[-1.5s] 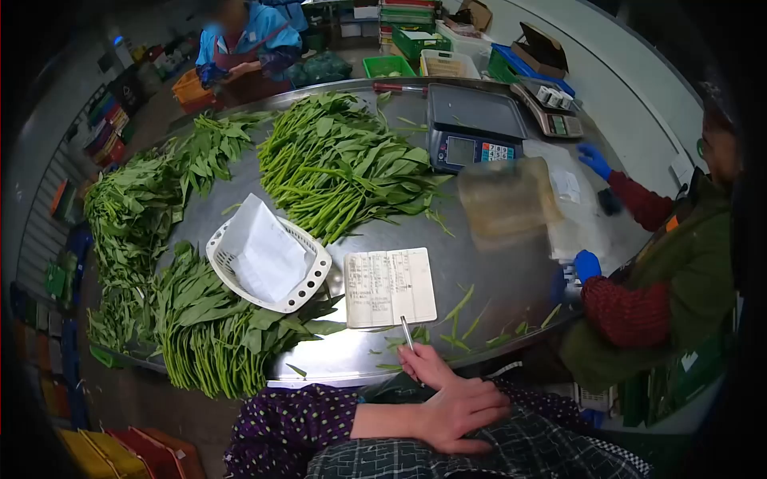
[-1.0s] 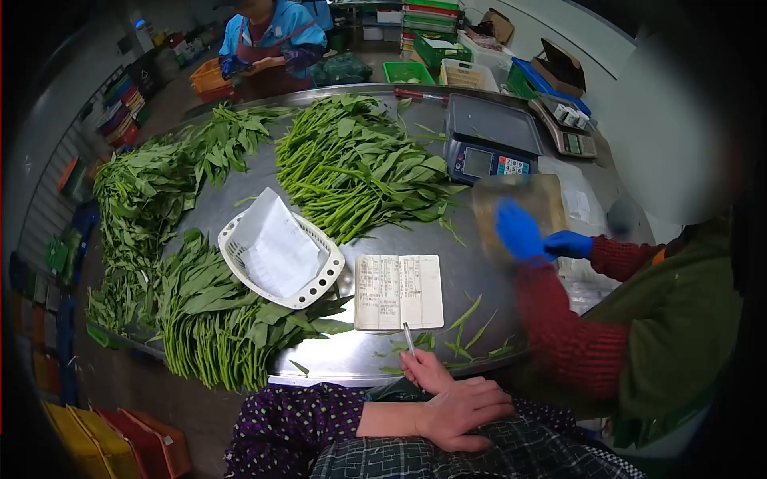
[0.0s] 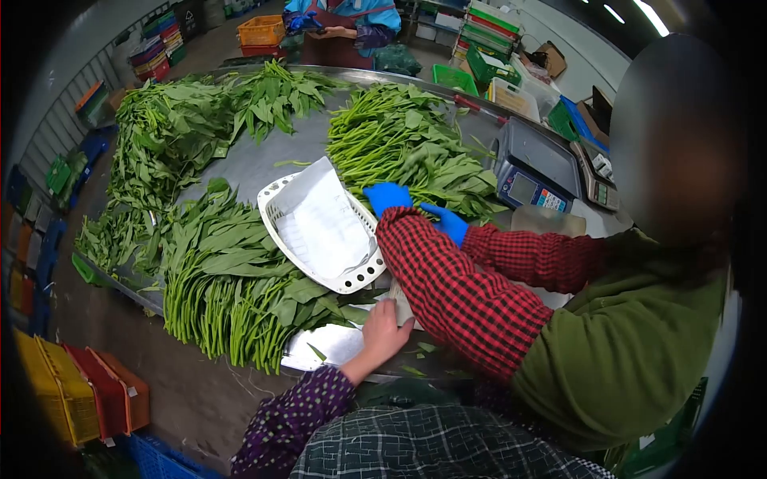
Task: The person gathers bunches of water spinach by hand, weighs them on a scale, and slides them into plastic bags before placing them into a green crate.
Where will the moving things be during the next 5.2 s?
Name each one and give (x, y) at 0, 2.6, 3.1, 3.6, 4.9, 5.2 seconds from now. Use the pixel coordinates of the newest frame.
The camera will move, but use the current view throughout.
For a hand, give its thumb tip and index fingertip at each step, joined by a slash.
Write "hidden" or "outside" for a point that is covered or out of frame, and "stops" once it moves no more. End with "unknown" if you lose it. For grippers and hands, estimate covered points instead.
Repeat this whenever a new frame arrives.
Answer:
white plastic basket: (324, 232) hidden hidden outside (640, 291) (651, 222)
small notebook: (401, 302) hidden hidden hidden (649, 291) (661, 226)

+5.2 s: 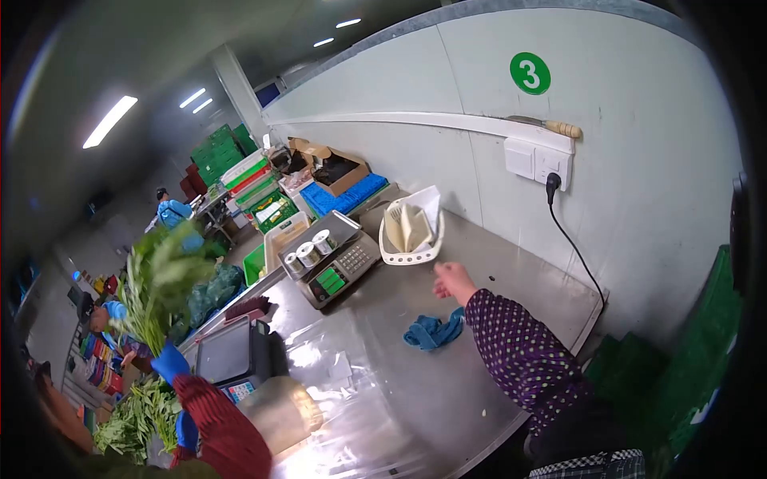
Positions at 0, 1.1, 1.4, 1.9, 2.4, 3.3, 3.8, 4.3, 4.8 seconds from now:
wooden-handled knife: (546, 125) (496, 399) (471, 446) hidden hidden hidden hidden hidden outside

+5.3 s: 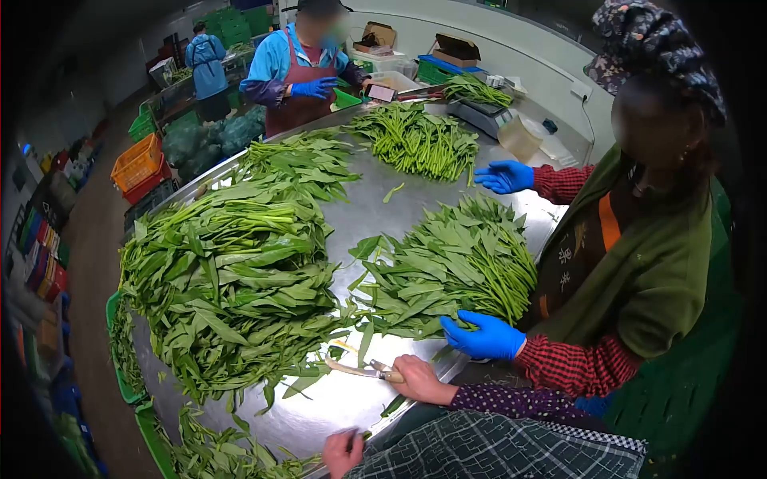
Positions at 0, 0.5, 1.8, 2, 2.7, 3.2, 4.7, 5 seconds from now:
wooden-handled knife: (376, 374) (372, 380) hidden hidden (652, 328) (648, 246) (572, 76) (565, 77)
left hand: (352, 440)/(347, 432) (375, 401)/(388, 407) unknown
right hand: (391, 378)/(396, 370) (385, 404)/(391, 395) unknown

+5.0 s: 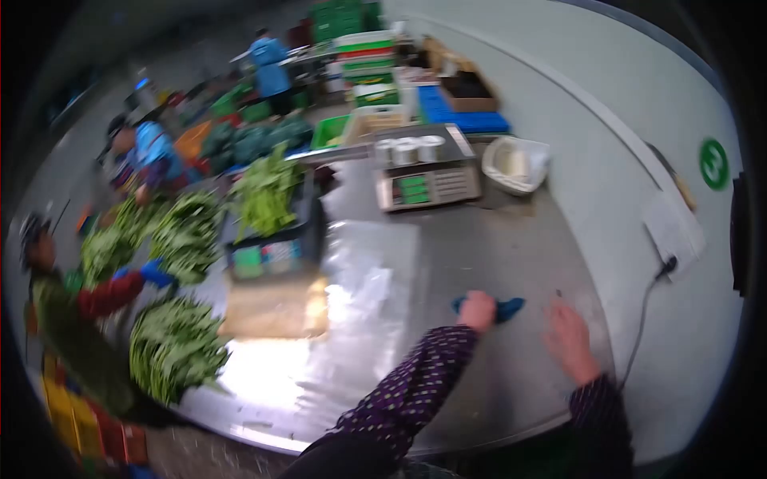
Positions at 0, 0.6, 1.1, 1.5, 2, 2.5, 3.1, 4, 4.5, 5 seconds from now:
blue cloth: (489, 309) (279, 437) outside (193, 410) hidden hidden hidden hidden hidden hidden
green crate with bagged spinach: hidden hidden hidden hidden hidden hidden outside (607, 273) (582, 269) (570, 280)
left hand: (490, 314)/(487, 305) (255, 428)/(269, 420) (214, 470)/(218, 470) (194, 407)/(197, 406) (195, 386)/(197, 386) (280, 460)/(282, 457) outside (472, 240)/(451, 219) (488, 360)/(473, 351) (268, 346)/(269, 332)
right hand: (546, 337)/(547, 309) (290, 423)/(292, 408) (251, 447)/(235, 427) (263, 451)/(266, 425) (252, 450)/(245, 423) (283, 472)/(290, 459) unknown

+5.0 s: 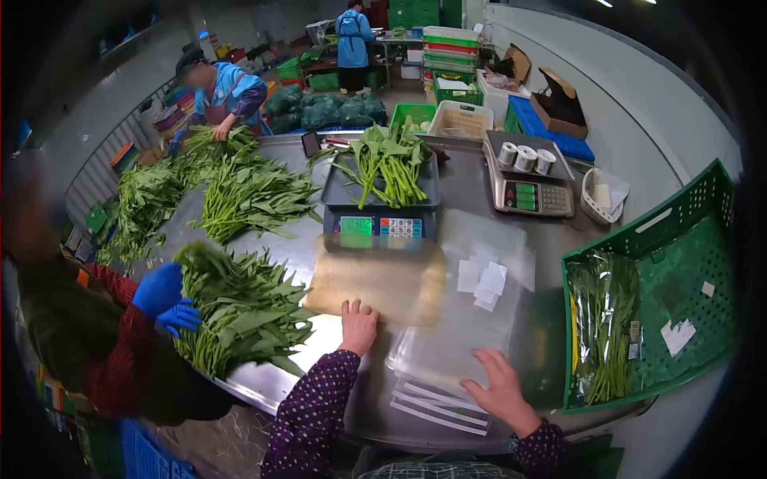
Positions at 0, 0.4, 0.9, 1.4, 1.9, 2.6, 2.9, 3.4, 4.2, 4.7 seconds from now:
translucent tan plastic sheet: (376, 281) (383, 324) (404, 331) (309, 321) (332, 358) (402, 328) (405, 319) stops
dark blue digital scale: (381, 198) (381, 198) (381, 198) (381, 198) (381, 198) (381, 198) (381, 198) (381, 206) (376, 217) (373, 217)
left hand: (374, 325)/(378, 310) (363, 373)/(379, 363) (345, 316)/(323, 294) (230, 304)/(220, 278) (255, 334)/(251, 310) (347, 305)/(349, 286) (369, 292)/(366, 283) (332, 210)/(323, 219) (323, 205)/(311, 201) (350, 194)/(341, 188)
right hand: (468, 384)/(480, 353) (410, 371)/(415, 338) (470, 358)/(488, 326) (488, 332)/(514, 310) (471, 374)/(475, 335) (490, 324)/(515, 289) (486, 281)/(505, 255) (431, 203)/(434, 217) (431, 206)/(433, 209) (426, 224)/(428, 217)

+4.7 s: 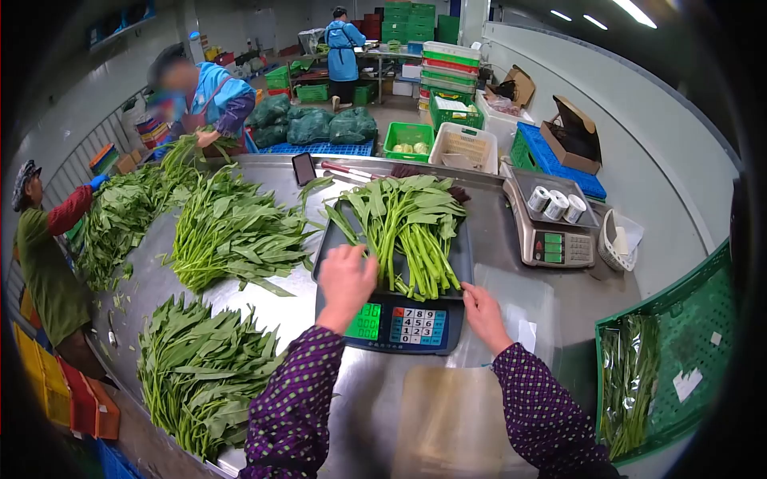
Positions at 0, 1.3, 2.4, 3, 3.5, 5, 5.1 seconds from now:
translucent tan plastic sheet: (455, 422) (455, 422) (433, 413) (434, 437) (459, 437) outside outside
bunch of water spinach: (407, 231) (407, 231) (449, 455) (451, 464) (462, 465) outside outside
clear plastic bag: (521, 317) (521, 317) (521, 317) (521, 317) (521, 317) (500, 389) (508, 396)
left hand: (371, 259)/(357, 249) (317, 282)/(311, 298) (409, 430)/(419, 407) (396, 435)/(394, 412) (460, 446)/(423, 428) (489, 441)/(490, 436) (499, 443)/(500, 440)
right hand: (465, 298)/(464, 287) (495, 312)/(494, 309) (449, 408)/(427, 401) (435, 387)/(433, 370) (468, 427)/(473, 400) outside outside

